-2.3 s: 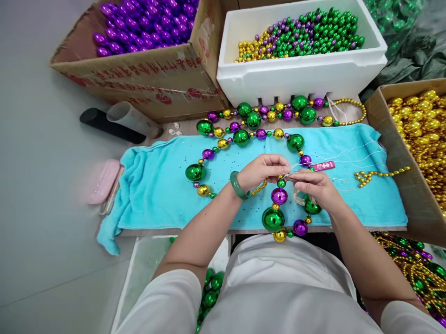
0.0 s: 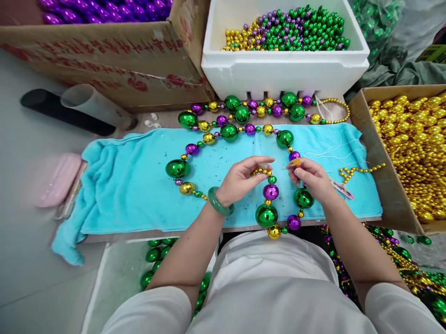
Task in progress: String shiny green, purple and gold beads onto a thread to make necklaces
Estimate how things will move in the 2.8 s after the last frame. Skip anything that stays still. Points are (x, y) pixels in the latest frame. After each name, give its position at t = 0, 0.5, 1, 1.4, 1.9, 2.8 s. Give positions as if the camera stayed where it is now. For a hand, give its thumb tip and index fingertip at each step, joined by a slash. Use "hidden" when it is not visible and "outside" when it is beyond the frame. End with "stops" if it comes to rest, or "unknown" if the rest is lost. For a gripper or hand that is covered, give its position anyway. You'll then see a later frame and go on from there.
pink lighter: (295, 164) (284, 173) (283, 174) (283, 173) (281, 174) (322, 157)
right hand: (295, 170)/(289, 170) (283, 168)/(283, 181) (281, 169)/(281, 183) (281, 169)/(281, 181) (279, 170)/(280, 181) (284, 164)/(281, 152)

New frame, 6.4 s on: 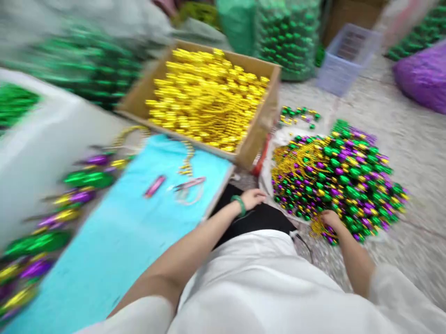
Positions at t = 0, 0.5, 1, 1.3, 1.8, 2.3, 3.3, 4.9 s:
white thread scraps: hidden (205, 184) (130, 232) (119, 249) (114, 245) (154, 266) (225, 216) hidden
left hand: (266, 198)/(265, 198) (210, 249)/(215, 244) (153, 279)/(164, 270) (145, 292)/(158, 281) (155, 295)/(163, 285) (157, 293)/(164, 281) (163, 284)/(165, 277) (127, 240)/(135, 237)

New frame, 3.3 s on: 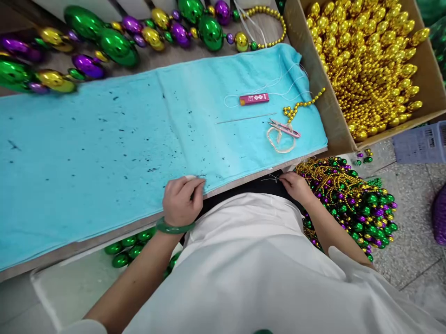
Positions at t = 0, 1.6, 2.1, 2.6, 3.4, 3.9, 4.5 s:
long beading needle with white thread: (244, 119) (241, 120) (255, 116) (259, 123) (164, 92) (156, 128) (153, 135)
left hand: (201, 187)/(204, 182) (209, 125)/(210, 127) (238, 115)/(238, 118) (251, 117)/(250, 122) (143, 61)/(158, 56) (137, 116)/(151, 103) (133, 121)/(146, 107)
right hand: (282, 179)/(277, 180) (291, 174)/(291, 174) (294, 61)/(288, 65) (274, 62)/(274, 63) (167, 29)/(182, 46) (112, 81)/(127, 92) (121, 99)/(118, 101)

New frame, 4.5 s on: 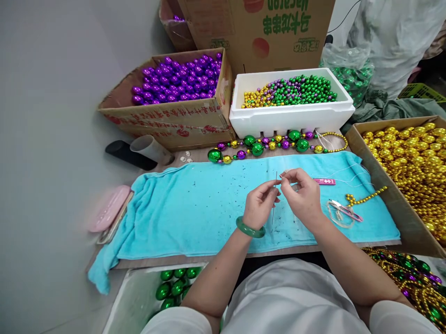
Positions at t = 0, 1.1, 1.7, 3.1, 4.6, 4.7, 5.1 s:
long beading needle with white thread: (275, 195) (284, 181) (288, 175) hidden hidden hidden hidden
left hand: (278, 189)/(281, 181) (279, 191)/(287, 182) (279, 181)/(283, 174) (342, 166)/(337, 163) (417, 203)/(401, 199) (416, 211)/(401, 202) (422, 231)/(411, 219)
right hand: (285, 182)/(283, 182) (289, 178)/(287, 179) (409, 124)/(410, 131) (421, 226)/(416, 213) unknown

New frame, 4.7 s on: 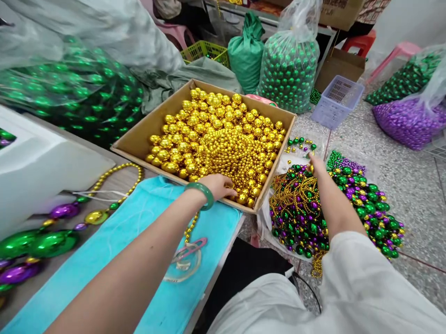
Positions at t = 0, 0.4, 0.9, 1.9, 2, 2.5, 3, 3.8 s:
pair of large gold beads: hidden (248, 198) (208, 189) outside outside outside outside outside
large gold bead: hidden hidden hidden (73, 308) outside outside outside outside
left hand: (237, 194)/(232, 190) (251, 205)/(241, 202) (210, 174)/(228, 173) outside outside outside outside outside
right hand: (307, 154)/(309, 159) (317, 148)/(318, 145) (249, 191)/(254, 187) outside outside outside outside outside

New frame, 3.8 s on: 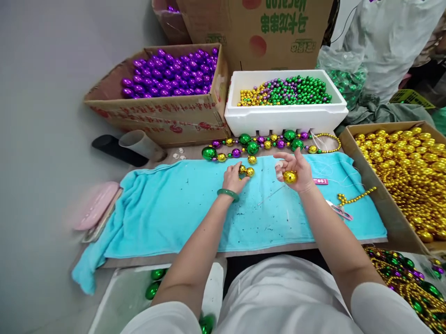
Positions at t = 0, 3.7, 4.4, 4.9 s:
large gold bead: (290, 176) (312, 174) (257, 171) (257, 171)
left hand: (248, 177)/(241, 162) (240, 159)/(239, 164) (226, 157)/(230, 162) (177, 93)/(175, 88)
right hand: (297, 144)/(275, 156) (313, 177)/(312, 170) (263, 162)/(264, 158) (268, 168)/(269, 162)

